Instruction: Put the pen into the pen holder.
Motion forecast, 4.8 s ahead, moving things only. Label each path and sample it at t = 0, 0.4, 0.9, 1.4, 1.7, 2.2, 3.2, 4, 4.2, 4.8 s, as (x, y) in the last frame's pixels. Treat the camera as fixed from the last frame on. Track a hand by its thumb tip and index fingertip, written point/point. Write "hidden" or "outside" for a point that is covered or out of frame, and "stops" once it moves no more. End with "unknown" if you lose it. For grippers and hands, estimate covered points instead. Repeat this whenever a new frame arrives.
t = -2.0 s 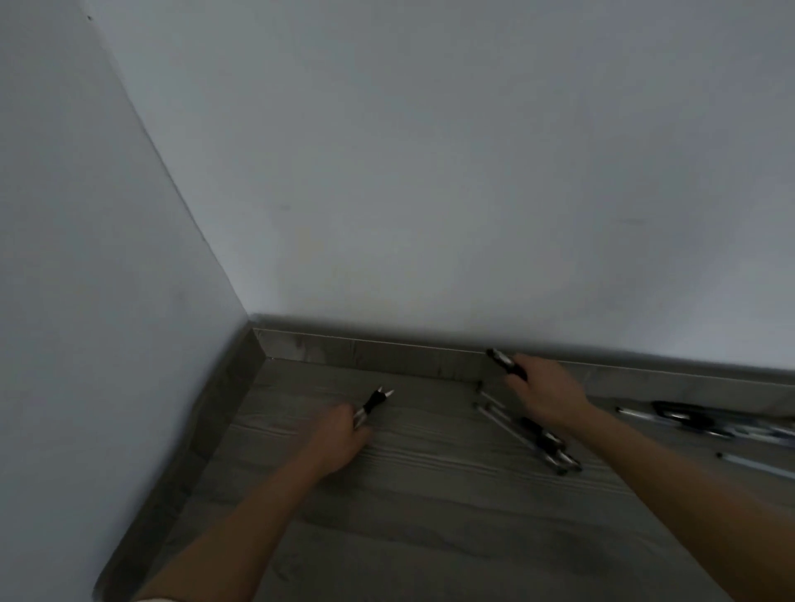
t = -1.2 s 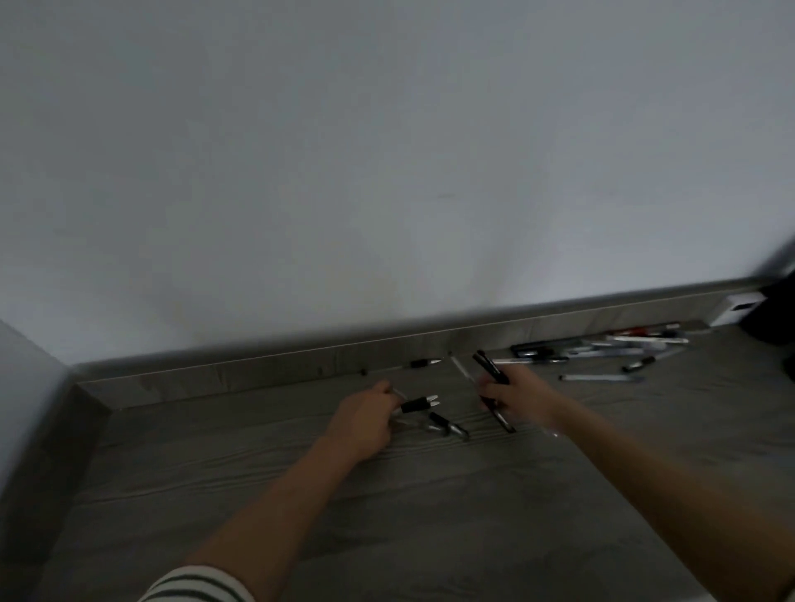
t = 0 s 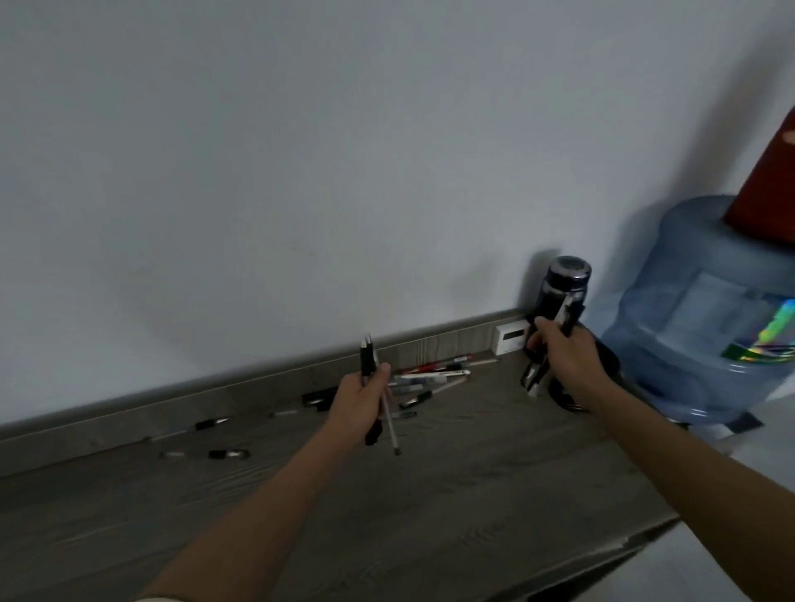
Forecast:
bunch of black-grip pens: (371, 387) (425, 365) (512, 337) (567, 338) (584, 357) stops
bunch of black pens: (551, 348) (637, 323) (612, 349) hidden hidden hidden hidden hidden hidden hidden
clear pen with black cap: (206, 454) (206, 454) (206, 454) (206, 454) (206, 454) (206, 454) (230, 447) (210, 436) (236, 435) (339, 400)
clear pen with black grip: (189, 429) (189, 429) (189, 429) (189, 429) (189, 429) (189, 429) (189, 429) (202, 434) (227, 431) hidden
white pen with dark tip: (372, 415) (372, 415) (372, 415) (372, 415) (372, 415) (372, 415) hidden (403, 460) (405, 479) (504, 556)
clear gel pen with black cap: (298, 411) (298, 411) (298, 411) (298, 411) (298, 411) (298, 411) (290, 425) (392, 399) (411, 435) (490, 430)
left hand: (385, 365)/(389, 402) (444, 353)/(435, 370) (535, 330)/(528, 333) (581, 332)/(573, 330) (579, 318)/(572, 328) (427, 350)/(424, 356) (193, 464)/(211, 444) (197, 440)/(192, 425) (228, 441)/(221, 431) (332, 408)/(329, 408)
right hand: (541, 317)/(531, 347) (624, 305)/(621, 320) (593, 346)/(606, 356) (628, 348)/(627, 356) (629, 335)/(630, 341) (490, 345)/(490, 345) (291, 423)/(286, 414) (384, 416)/(377, 410) (415, 459)/(402, 448) (451, 416)/(469, 429)

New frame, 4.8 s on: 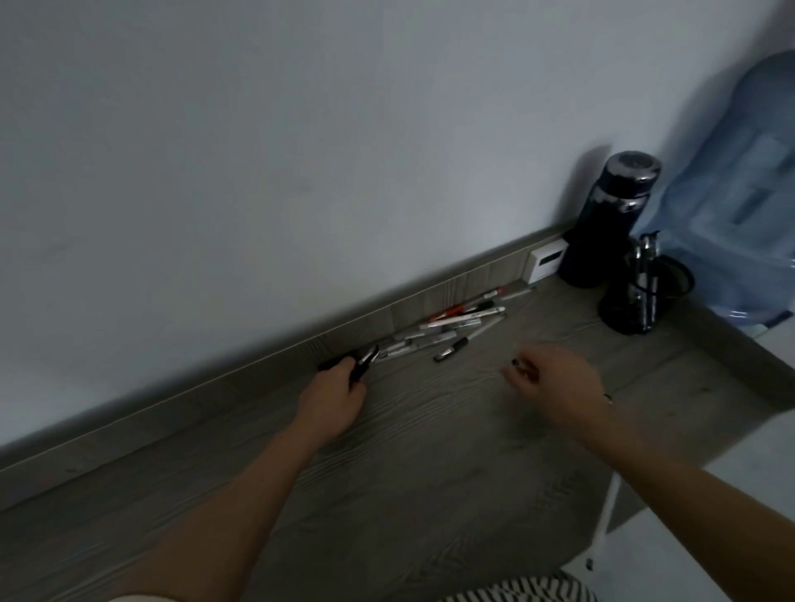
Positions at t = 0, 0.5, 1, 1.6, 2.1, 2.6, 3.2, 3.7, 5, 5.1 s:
clear pen with black cap: (360, 366) (390, 376) (376, 359) (401, 360) (348, 391) (288, 445) (494, 293) (600, 242) hidden hidden
clear gel pen with black cap: (553, 377) (565, 402) (514, 337) (496, 307) (420, 340) (395, 351) (669, 203) (657, 268) hidden hidden
left hand: (359, 381)/(356, 381) (398, 392)/(392, 386) (390, 365)/(383, 360) (418, 363)/(409, 351) (363, 412)/(346, 405) (288, 417)/(293, 425) (517, 247)/(528, 281) (645, 214)/(649, 228) (390, 339)/(387, 340) (374, 358)/(367, 344)
right hand: (505, 368)/(532, 382) (520, 397)/(533, 403) (479, 349)/(463, 331) (496, 310)/(498, 314) (417, 344)/(417, 341) (390, 360)/(401, 357) (654, 176)/(644, 214) (665, 254)/(680, 261) (501, 300)/(495, 299) (481, 315)/(471, 306)

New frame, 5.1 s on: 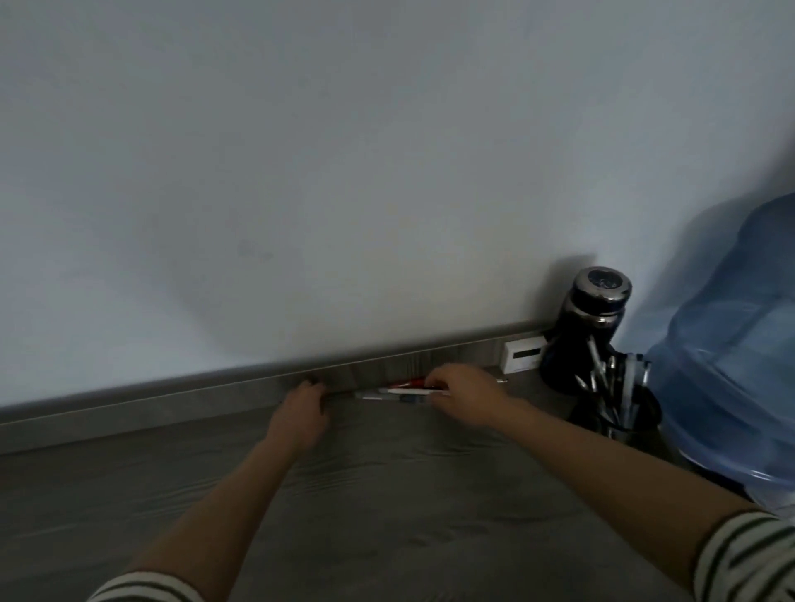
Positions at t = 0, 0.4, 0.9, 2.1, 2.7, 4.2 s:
slim black-capped pen: (311, 397) (339, 416) (425, 425) (359, 406) (434, 380) hidden
red pen: (415, 382) (415, 382) (415, 382) hidden (594, 310) (637, 390)
white pen: (414, 391) (408, 404) (464, 384) (445, 390) (609, 323) (648, 406)
left hand: (323, 409)/(325, 394) (331, 423)/(330, 413) (400, 424)/(406, 409) (357, 420)/(352, 428) (449, 376)/(434, 400) (596, 382)/(627, 346)
right hand: (428, 395)/(425, 384) (423, 417)/(422, 408) (470, 397)/(460, 375) (452, 399)/(461, 394) (586, 322)/(574, 336) (657, 376)/(639, 341)

